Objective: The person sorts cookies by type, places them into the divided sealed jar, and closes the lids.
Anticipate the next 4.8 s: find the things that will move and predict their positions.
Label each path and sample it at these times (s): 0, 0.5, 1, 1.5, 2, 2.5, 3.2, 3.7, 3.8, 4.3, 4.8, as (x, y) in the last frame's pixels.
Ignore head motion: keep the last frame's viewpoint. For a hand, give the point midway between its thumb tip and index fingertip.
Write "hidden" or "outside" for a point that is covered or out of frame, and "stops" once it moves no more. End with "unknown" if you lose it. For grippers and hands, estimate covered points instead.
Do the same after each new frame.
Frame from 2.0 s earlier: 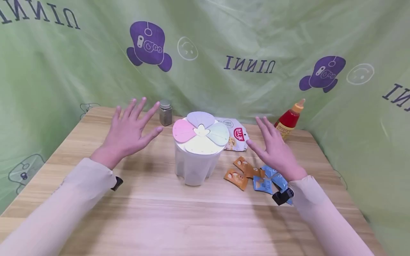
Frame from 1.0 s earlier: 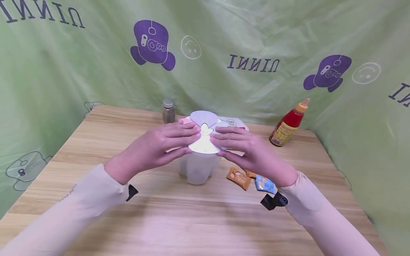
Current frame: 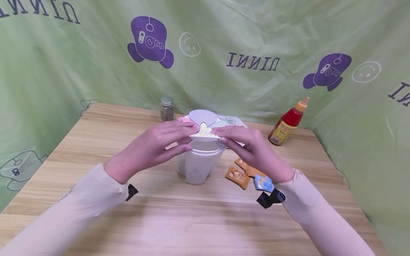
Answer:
orange cookie packet: (255, 172) (255, 172) (255, 172) (255, 172) (255, 172) (256, 169) (256, 167) (256, 164) (256, 162) (239, 137) hidden
right hand: (217, 140) (219, 129) (219, 125) (236, 128) (255, 159) (252, 169) (257, 166) (259, 160) (259, 158) (257, 138) (240, 129)

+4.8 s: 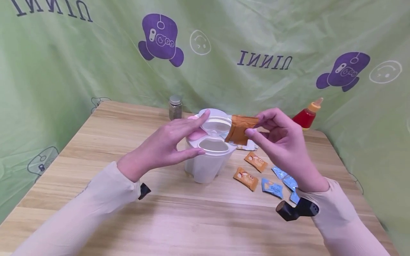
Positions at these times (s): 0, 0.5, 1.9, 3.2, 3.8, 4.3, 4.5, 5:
orange cookie packet: (242, 130) (219, 136) hidden hidden hidden hidden hidden hidden
orange cookie packet: (256, 162) hidden hidden (255, 162) (257, 163) (259, 161) (259, 155) (269, 128)
right hand: (252, 130) (228, 138) (220, 154) (259, 157) (256, 160) (258, 158) (259, 152) (274, 125)

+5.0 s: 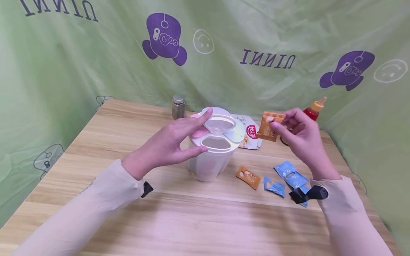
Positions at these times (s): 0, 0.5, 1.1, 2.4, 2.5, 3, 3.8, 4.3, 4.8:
orange cookie packet: (271, 127) (251, 124) (223, 132) (215, 143) (215, 143) hidden hidden hidden hidden
right hand: (277, 123) (259, 120) (229, 131) (218, 144) (218, 145) (220, 148) (251, 145) (245, 172) (244, 174)

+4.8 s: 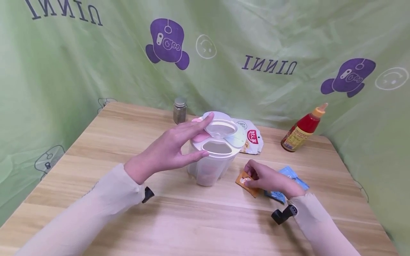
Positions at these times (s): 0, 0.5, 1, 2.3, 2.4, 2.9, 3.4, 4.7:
orange cookie packet: (249, 184) (251, 182) (252, 167) (234, 135) (231, 136) (221, 144) (215, 150) hidden
right hand: (245, 179) (246, 177) (253, 162) (245, 133) (241, 135) (227, 147) (224, 155) (238, 136)

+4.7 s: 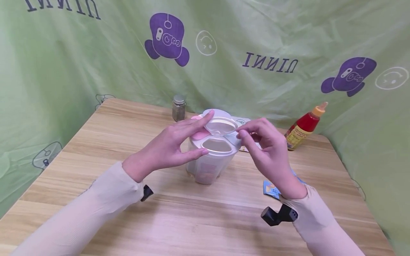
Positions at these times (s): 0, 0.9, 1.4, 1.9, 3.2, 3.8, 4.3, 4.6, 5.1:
left hand: (209, 133) (212, 126) (210, 130) (209, 140) (208, 147) (196, 128) (193, 140) (194, 140) (196, 127)
right hand: (238, 134) (234, 129) (234, 134) (234, 148) (231, 156) (248, 115) (248, 104) (246, 105) (257, 114)

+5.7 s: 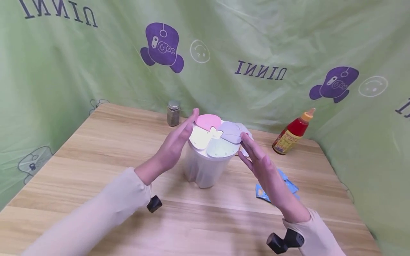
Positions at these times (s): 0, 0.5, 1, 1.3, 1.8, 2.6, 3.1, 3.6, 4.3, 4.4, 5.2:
left hand: (193, 117) (203, 111) (200, 105) (208, 131) (208, 150) (209, 146) (210, 137) stops
right hand: (253, 143) (253, 156) (253, 149) (239, 151) (230, 154) (233, 147) (235, 133) (236, 130) (258, 136) (263, 141) (280, 174)

